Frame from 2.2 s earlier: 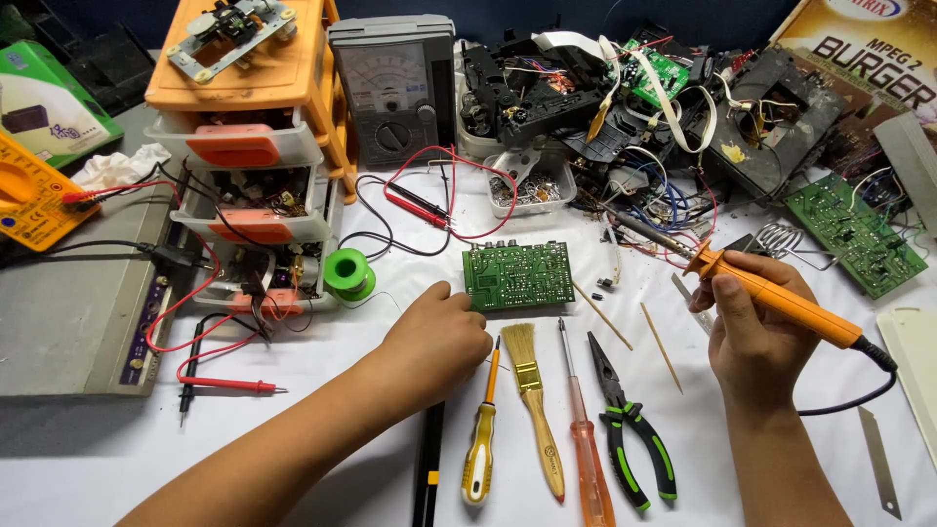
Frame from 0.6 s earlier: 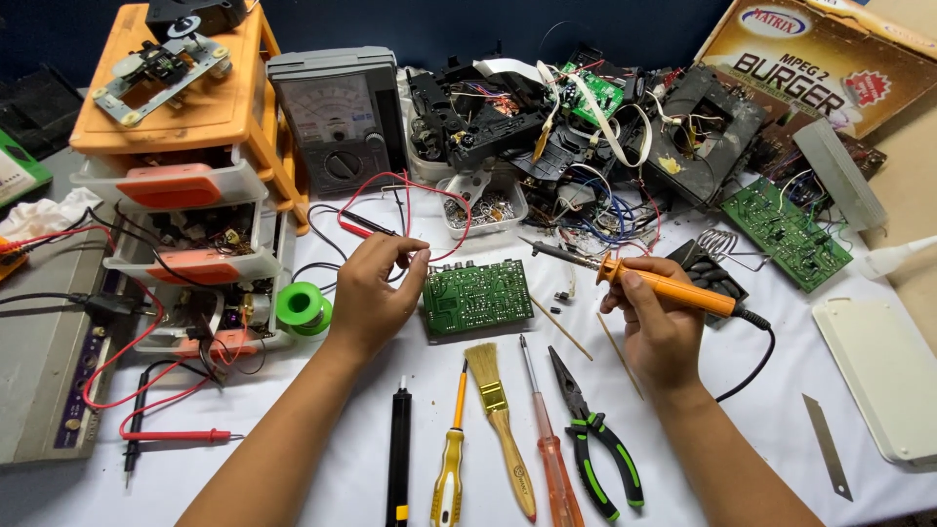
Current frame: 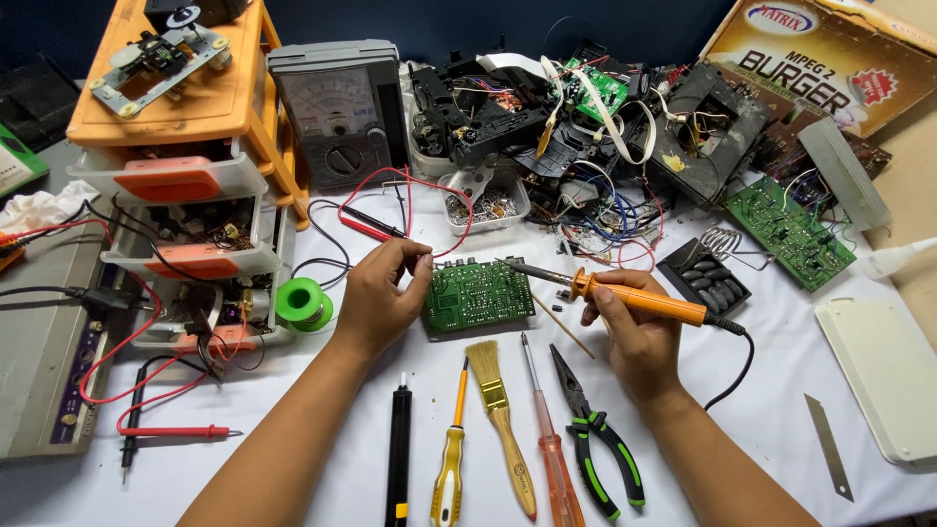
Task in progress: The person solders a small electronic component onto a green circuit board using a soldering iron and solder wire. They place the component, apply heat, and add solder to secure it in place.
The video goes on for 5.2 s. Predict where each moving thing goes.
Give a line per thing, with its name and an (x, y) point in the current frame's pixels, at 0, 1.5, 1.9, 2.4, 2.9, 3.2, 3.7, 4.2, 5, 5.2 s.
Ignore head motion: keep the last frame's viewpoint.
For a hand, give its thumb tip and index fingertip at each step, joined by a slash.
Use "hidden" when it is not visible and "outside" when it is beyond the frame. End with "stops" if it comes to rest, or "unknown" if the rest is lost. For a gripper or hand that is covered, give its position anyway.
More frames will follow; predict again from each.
orange soldering iron: (622, 296) (604, 301) (601, 302) (602, 302) (601, 302) (601, 304) (615, 301) (619, 305) stops
thin solder wire: (442, 259) (448, 266) (449, 266) (449, 266) (449, 266) (449, 267) (449, 265) (453, 269) (464, 274) (464, 274)
left hand: (430, 257)/(432, 254) (432, 264)/(435, 262) (435, 266)/(437, 262) (435, 264)/(438, 260) (436, 264)/(438, 261) (436, 266)/(438, 262) (434, 264)/(436, 262) (439, 269)/(441, 264) (450, 275)/(452, 266) (451, 274)/(453, 266)
right hand: (605, 290)/(596, 277) (584, 291)/(578, 282) (582, 293)/(576, 285) (580, 294)/(573, 284) (580, 294)/(574, 286) (582, 295)/(575, 287) (599, 289)/(586, 284) (602, 291)/(590, 288) (608, 295)/(598, 294) (608, 295)/(597, 292)

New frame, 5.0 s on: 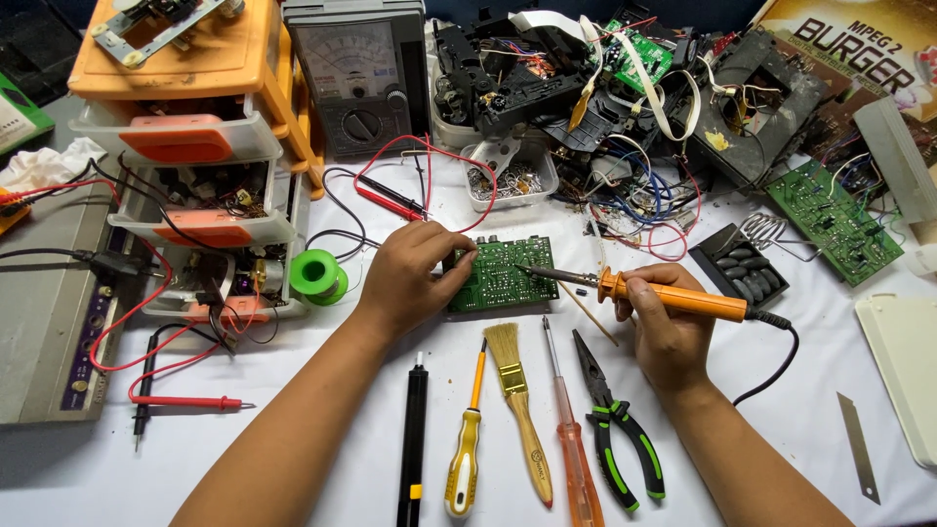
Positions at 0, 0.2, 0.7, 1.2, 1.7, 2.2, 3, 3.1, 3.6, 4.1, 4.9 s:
thin solder wire: (486, 253) (486, 254) (486, 254) (481, 250) (468, 244) (463, 238) (474, 250) stops
left hand: (471, 254)/(474, 245) (472, 253)/(475, 244) (471, 255)/(474, 246) (463, 248)/(469, 242) (460, 246)/(460, 240) (449, 239)/(452, 237) (460, 253)/(464, 248) stops

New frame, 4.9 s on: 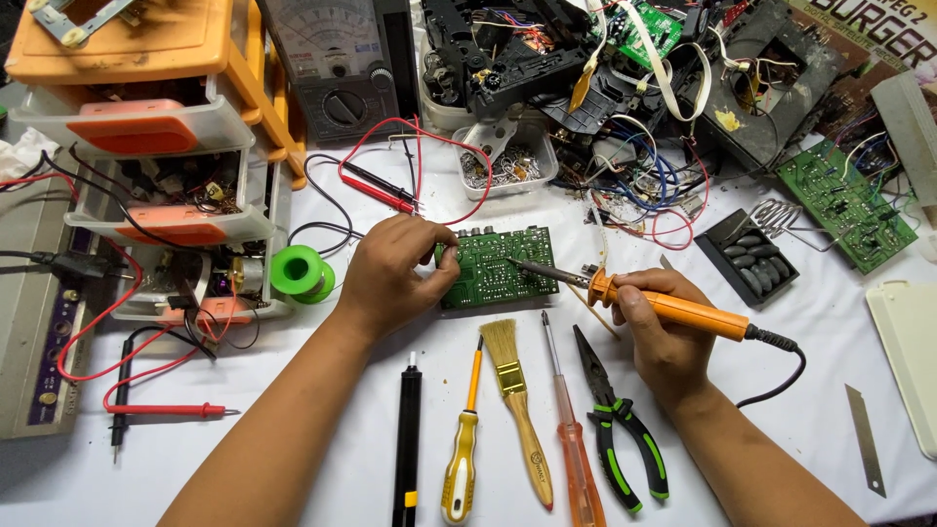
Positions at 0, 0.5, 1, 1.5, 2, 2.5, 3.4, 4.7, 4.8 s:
orange soldering iron: (650, 302) (651, 301) (654, 297) (647, 296) (647, 296) (649, 298) (642, 292) (632, 295) (632, 295)
left hand: (451, 245)/(457, 239) (452, 245)/(458, 240) (443, 238)/(449, 235) (446, 243)/(452, 239) (448, 242)/(452, 240) (447, 242)/(453, 238) (435, 233)/(439, 234) stops
right hand: (633, 288)/(620, 285) (633, 286)/(620, 285) (638, 282)/(622, 279) (627, 284)/(614, 281) (624, 284)/(615, 280) (629, 284)/(616, 281) (625, 278)/(611, 269) (614, 282)/(603, 275) (613, 284)/(602, 276)

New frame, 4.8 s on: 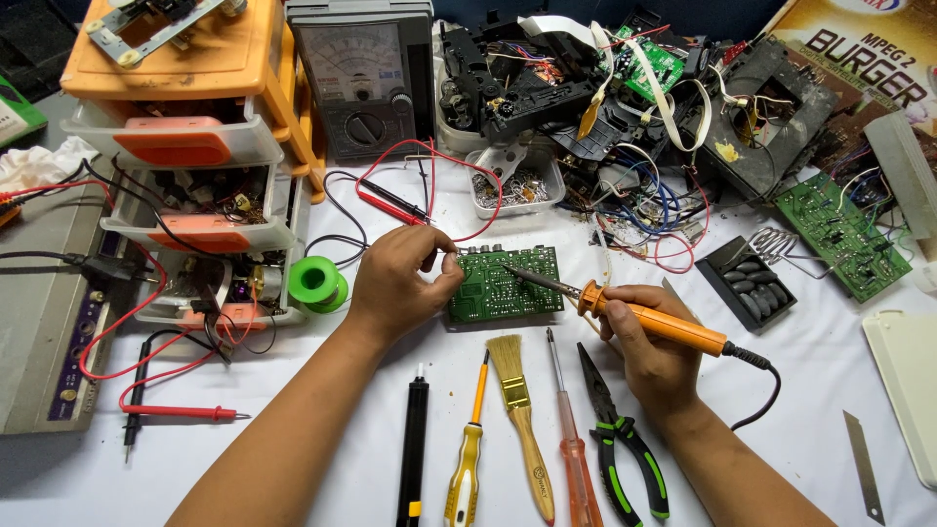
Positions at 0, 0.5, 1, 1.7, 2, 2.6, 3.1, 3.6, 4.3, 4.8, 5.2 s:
orange soldering iron: (635, 315) (635, 319) (623, 338) (621, 340) (633, 327) (631, 321) (633, 319) (632, 319) (629, 320) (630, 320) (639, 318)
right hand: (617, 303)/(606, 295) (614, 304)/(604, 296) (597, 322)/(598, 315) (594, 323)/(597, 321) (613, 312)/(607, 308) (611, 307)/(606, 298) (615, 304)/(608, 295) (613, 304)/(608, 294) (613, 301)/(607, 293) (615, 303)/(609, 295) (621, 303)/(613, 295)

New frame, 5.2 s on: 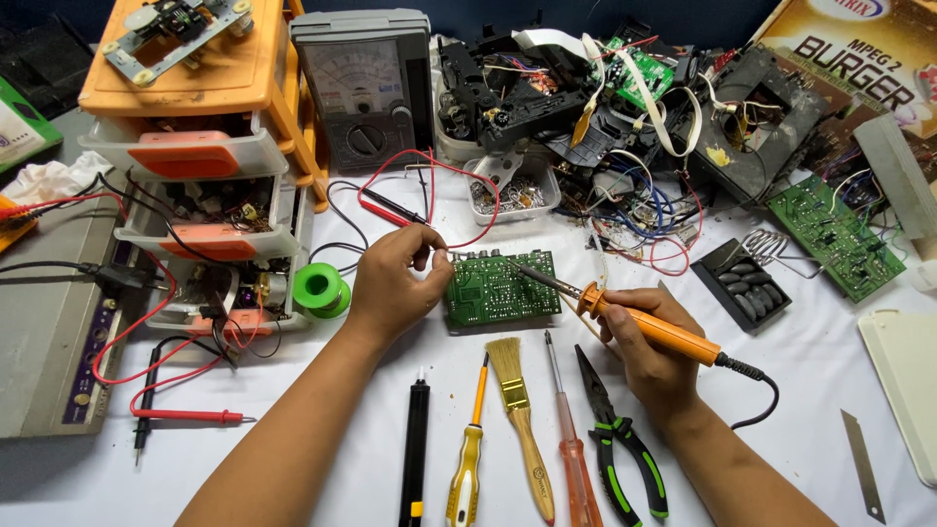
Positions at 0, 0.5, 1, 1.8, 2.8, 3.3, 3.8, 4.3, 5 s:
orange soldering iron: (634, 319) (819, 256) outside (669, 291) (624, 308) (622, 308) stops
thin solder wire: (458, 252) (460, 249) (456, 229) (452, 267) stops
left hand: (440, 255)/(443, 252) (439, 251)/(443, 250) (437, 228)/(439, 234) (437, 273)/(438, 274) stops
right hand: (616, 305)/(608, 297) (782, 249)/(811, 226) outside (642, 285)/(641, 276) (594, 301)/(597, 292) (594, 298)/(597, 289) (592, 302)/(598, 294) stops

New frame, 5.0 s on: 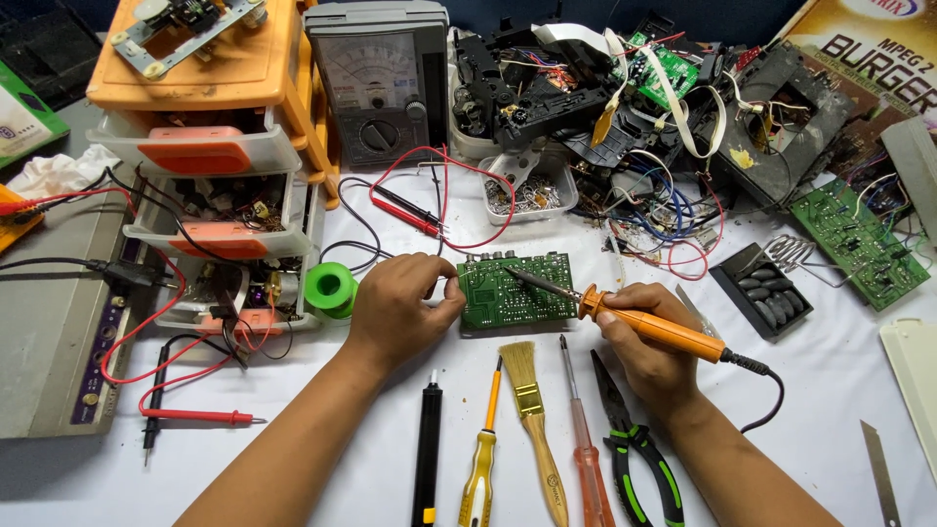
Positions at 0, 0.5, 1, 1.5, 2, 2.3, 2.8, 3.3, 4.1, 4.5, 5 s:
orange soldering iron: (635, 319) (650, 314) (636, 318) (633, 318) (632, 318) (632, 319) (631, 318) (632, 318) outside outside (933, 271)
thin solder wire: (470, 271) (462, 269) (465, 271) (464, 272) (465, 272) (466, 271) (466, 271) (465, 269) (453, 250) (448, 246) (440, 247)
left hand: (452, 278)/(456, 276) (443, 275)/(447, 275) (444, 278)/(448, 278) (443, 280)/(447, 279) (445, 279)/(449, 279) (446, 279)/(448, 279) (446, 278)/(448, 277) (444, 278)/(449, 275) (437, 267)/(436, 257) (424, 256)/(426, 251) (411, 258)/(418, 250)
right hand: (604, 310)/(612, 303) (621, 304)/(622, 296) (605, 311)/(608, 300) (603, 310)/(605, 298) (602, 312)/(604, 299) (600, 312)/(603, 299) (601, 310)/(603, 298) (604, 311)/(604, 300) outside outside (920, 246)/(921, 263)

